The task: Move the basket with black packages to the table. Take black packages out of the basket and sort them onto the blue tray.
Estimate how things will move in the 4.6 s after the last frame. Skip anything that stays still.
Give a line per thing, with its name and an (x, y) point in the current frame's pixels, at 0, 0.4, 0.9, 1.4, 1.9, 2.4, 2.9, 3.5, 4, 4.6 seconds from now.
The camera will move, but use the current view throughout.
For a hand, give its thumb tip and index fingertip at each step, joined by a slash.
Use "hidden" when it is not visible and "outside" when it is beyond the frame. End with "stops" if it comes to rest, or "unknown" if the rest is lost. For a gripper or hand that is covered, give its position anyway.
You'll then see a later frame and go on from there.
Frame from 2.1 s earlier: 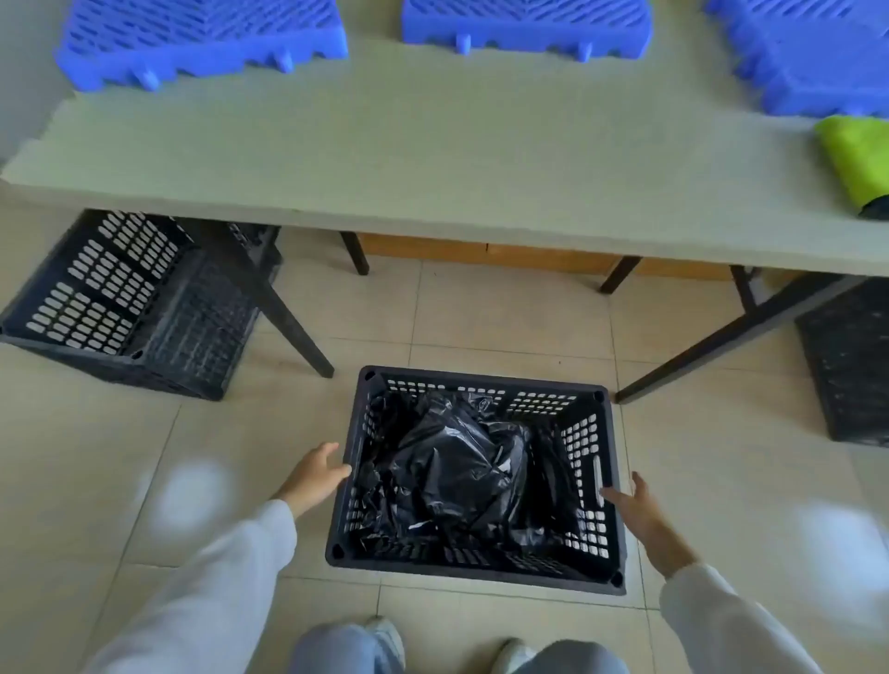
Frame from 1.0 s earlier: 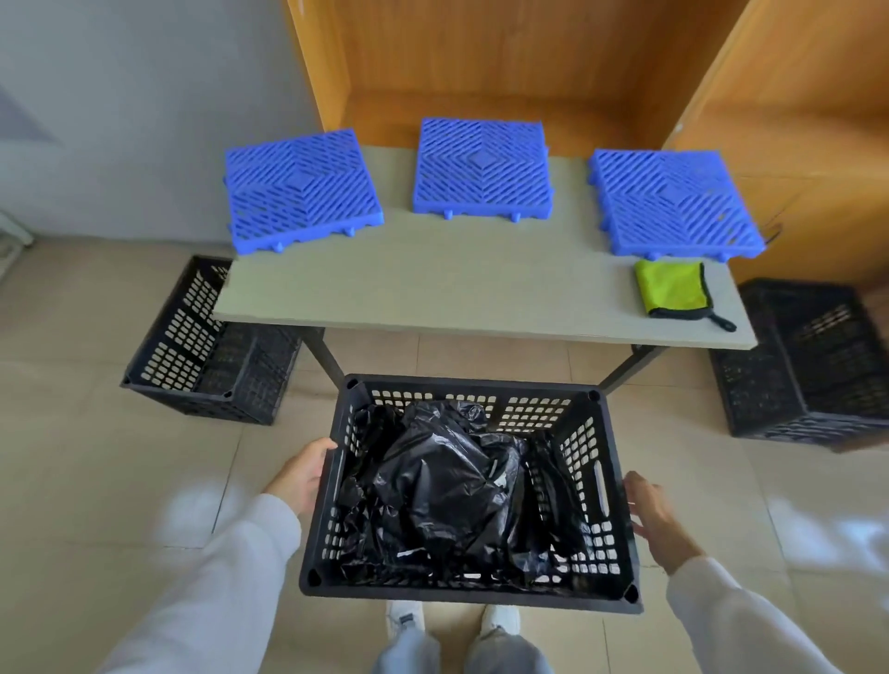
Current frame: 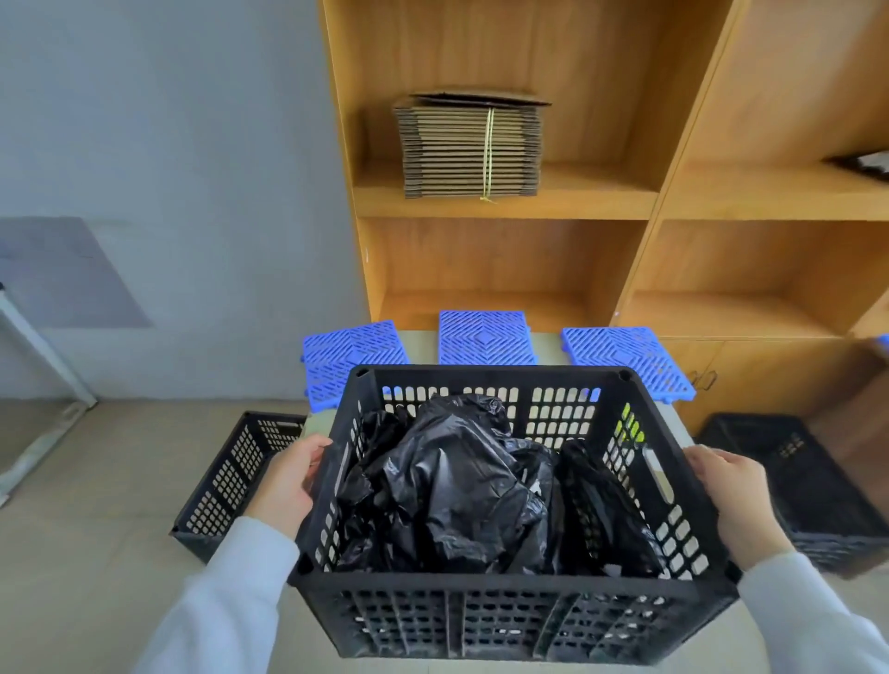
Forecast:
black plastic basket: (507, 507) (508, 463) (506, 431) (504, 416) (508, 410) stops
black package with punctured white label: (465, 479) (465, 479) (465, 479) (465, 479) (465, 479) (465, 479) (482, 378) (501, 353) (502, 304) (463, 292)
left hand: (330, 444)/(334, 446) (355, 398)/(358, 396) (380, 378)/(376, 375) (392, 351)/(384, 351) (395, 349)/(380, 334) (466, 351)/(456, 331) (472, 359)/(460, 345) (498, 327)/(477, 306) (481, 292)/(475, 280) (470, 297)/(466, 287)
right hand: (686, 458)/(679, 465) (669, 391)/(659, 402) (643, 361)/(637, 367) (623, 353)/(628, 357) (619, 338)/(627, 323) (530, 361)/(523, 349) (504, 375)/(503, 361) (515, 356)/(512, 350) (515, 302)/(526, 309) (487, 312)/(477, 305)

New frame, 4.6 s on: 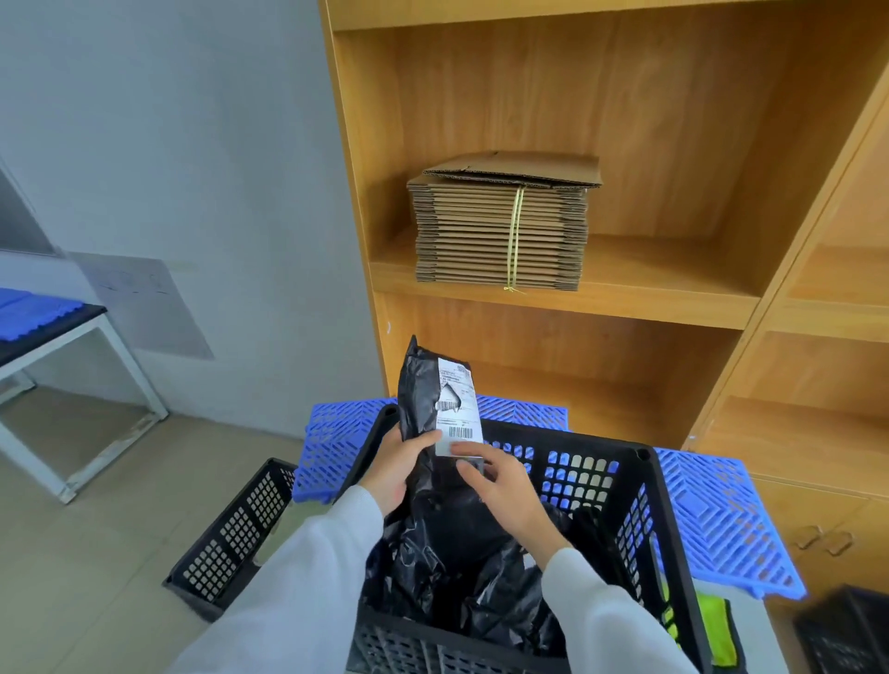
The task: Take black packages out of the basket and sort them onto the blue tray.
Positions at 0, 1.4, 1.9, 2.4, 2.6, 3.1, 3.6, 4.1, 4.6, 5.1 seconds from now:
black package with punctured white label: (439, 424) (318, 415) (332, 445) (331, 447) (328, 443) stops
plain black package: (465, 535) (465, 535) (465, 535) (465, 535) (465, 535) (465, 535) (465, 535) (470, 526) (449, 530) (456, 462)
left hand: (443, 434)/(446, 416) (292, 409)/(295, 411) (310, 436)/(311, 436) (304, 445)/(297, 443) (298, 439)/(289, 434) (329, 400)/(333, 393) (419, 440)/(423, 431) (451, 517)/(435, 488) (450, 507)/(443, 489) (453, 436)/(436, 414)
right hand: (460, 463)/(451, 448) (364, 392)/(364, 396) (384, 395)/(386, 405) (383, 393)/(384, 403) (380, 392)/(379, 398) (406, 379)/(397, 387) (494, 446)/(484, 455) (502, 519)/(502, 503) (503, 499)/(508, 489) (482, 449)/(491, 451)

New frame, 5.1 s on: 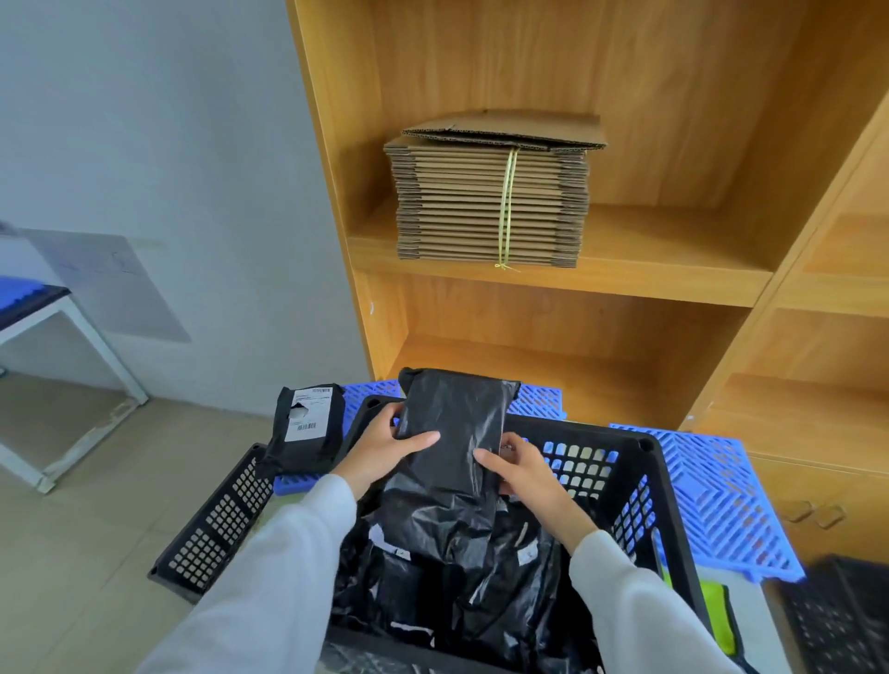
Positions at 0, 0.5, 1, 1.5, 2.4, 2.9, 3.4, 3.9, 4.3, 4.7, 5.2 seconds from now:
plain black package: (444, 459) (454, 419) (439, 437) (440, 390) (469, 402) (472, 422) (469, 398) stops
left hand: (440, 434)/(422, 408) (443, 390)/(448, 387) (440, 414)/(429, 397) (427, 367)/(423, 363) (470, 380)/(443, 375) (459, 409)/(452, 403) (466, 378)/(465, 374) (458, 367)/(461, 355) (471, 441)/(463, 436) (472, 478)/(463, 441) (480, 472)/(472, 443)
right hand: (473, 447)/(483, 448) (450, 440)/(463, 427) (473, 435)/(496, 397) (470, 372)/(479, 363) (525, 389)/(526, 399) (529, 391)/(529, 402) (526, 389)/(527, 400) (542, 381)/(530, 384) (560, 458)/(546, 463) (559, 488)/(544, 493) (546, 496)/(530, 500)

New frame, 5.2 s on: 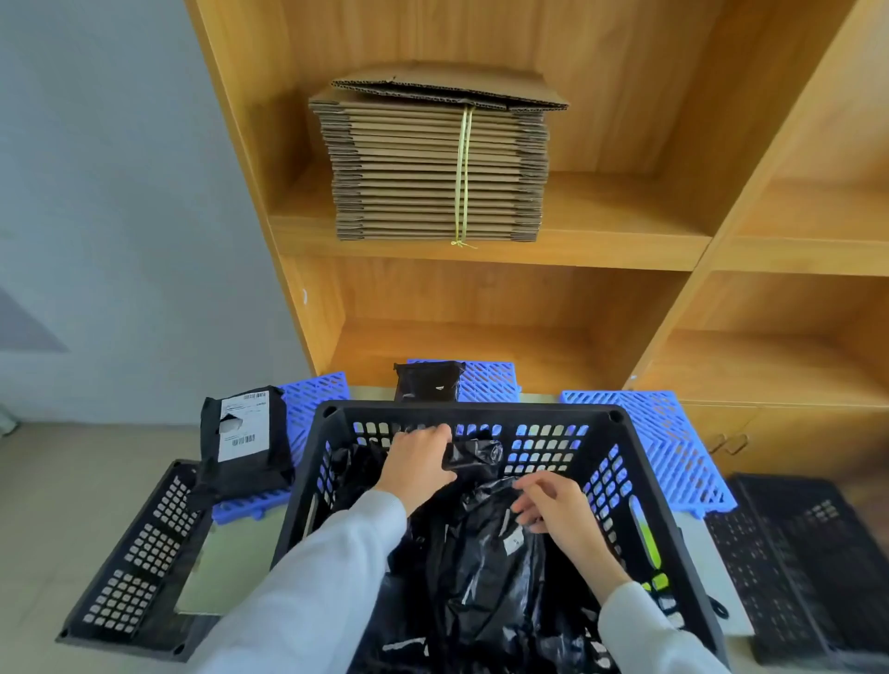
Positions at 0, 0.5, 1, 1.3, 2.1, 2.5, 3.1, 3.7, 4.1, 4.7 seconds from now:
black package with large white label: (461, 459) (441, 478) (412, 493) (408, 480) (329, 375) (254, 332) (294, 395) (301, 404) stops
left hand: (458, 469)/(446, 439) (434, 513)/(432, 474) (362, 453)/(352, 444) (384, 483)/(387, 464) (312, 388)/(307, 383) (244, 345)/(240, 347) (294, 403)/(286, 405) (300, 414)/(280, 402) (299, 405)/(297, 396) (363, 420)/(368, 417)
right hand: (531, 485)/(516, 491) (474, 441)/(445, 464) (442, 483)/(439, 483) (444, 465)/(435, 468) (428, 384)/(412, 389) (394, 374)/(389, 384) (396, 395)/(400, 397) (392, 387)/(396, 400) (392, 384)/(393, 394) (470, 417)/(458, 411)

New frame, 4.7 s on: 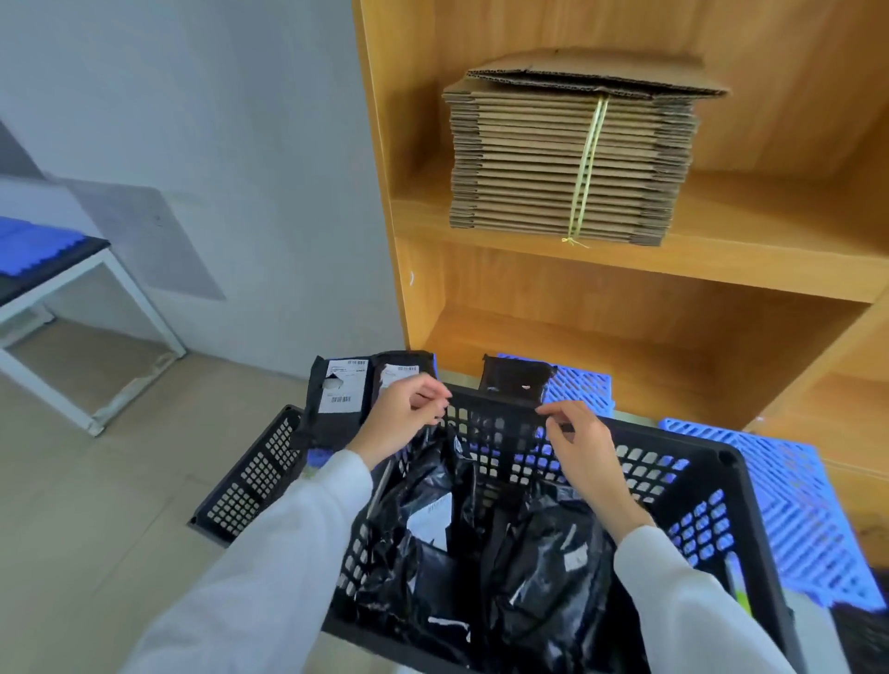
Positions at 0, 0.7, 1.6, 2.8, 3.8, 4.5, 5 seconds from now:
black package with torn white label: (428, 503) (439, 492) (461, 425) (470, 377) (377, 355) (401, 377) (400, 367)
left hand: (445, 401)/(449, 398) (431, 508)/(428, 485) (433, 394)/(427, 378) (463, 450)/(453, 400) (358, 356)/(356, 349) (387, 386)/(380, 386) (369, 375)/(363, 362)
right hand: (552, 420)/(540, 411) (592, 530)/(576, 530) (518, 504)/(516, 507) (502, 419)/(509, 413) (461, 361)/(468, 379) (467, 362)/(472, 388) (464, 351)/(467, 375)

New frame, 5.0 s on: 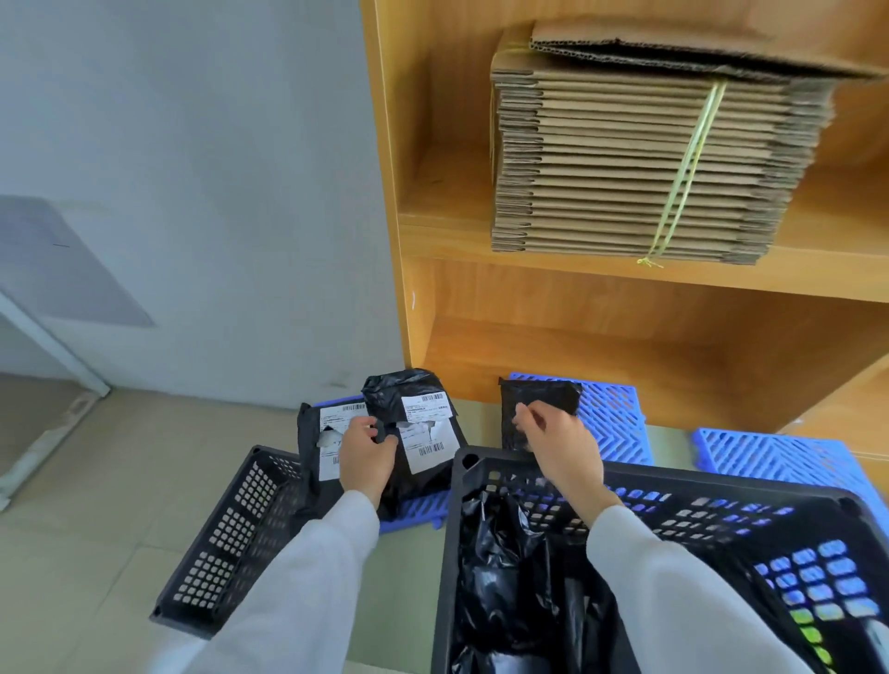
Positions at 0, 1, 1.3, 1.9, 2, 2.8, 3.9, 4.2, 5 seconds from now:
black package with small label scrap: outside outside outside outside (689, 662) (654, 617) (731, 431) (677, 395) (635, 430)
left hand: (390, 438)/(379, 421) (604, 605)/(602, 584) (634, 638)/(609, 608) (662, 646)/(610, 594) (668, 642)/(625, 580) (590, 542)/(629, 566) (569, 400)/(565, 398) (568, 411)/(550, 411) (569, 408)/(559, 423)
right hand: (522, 407)/(527, 434) (733, 554)/(720, 576) (742, 605)/(733, 604) (718, 662)/(711, 654) (719, 644)/(721, 637) outside/(614, 578) (764, 441)/(759, 421) (696, 402)/(694, 399) (645, 439)/(644, 435)

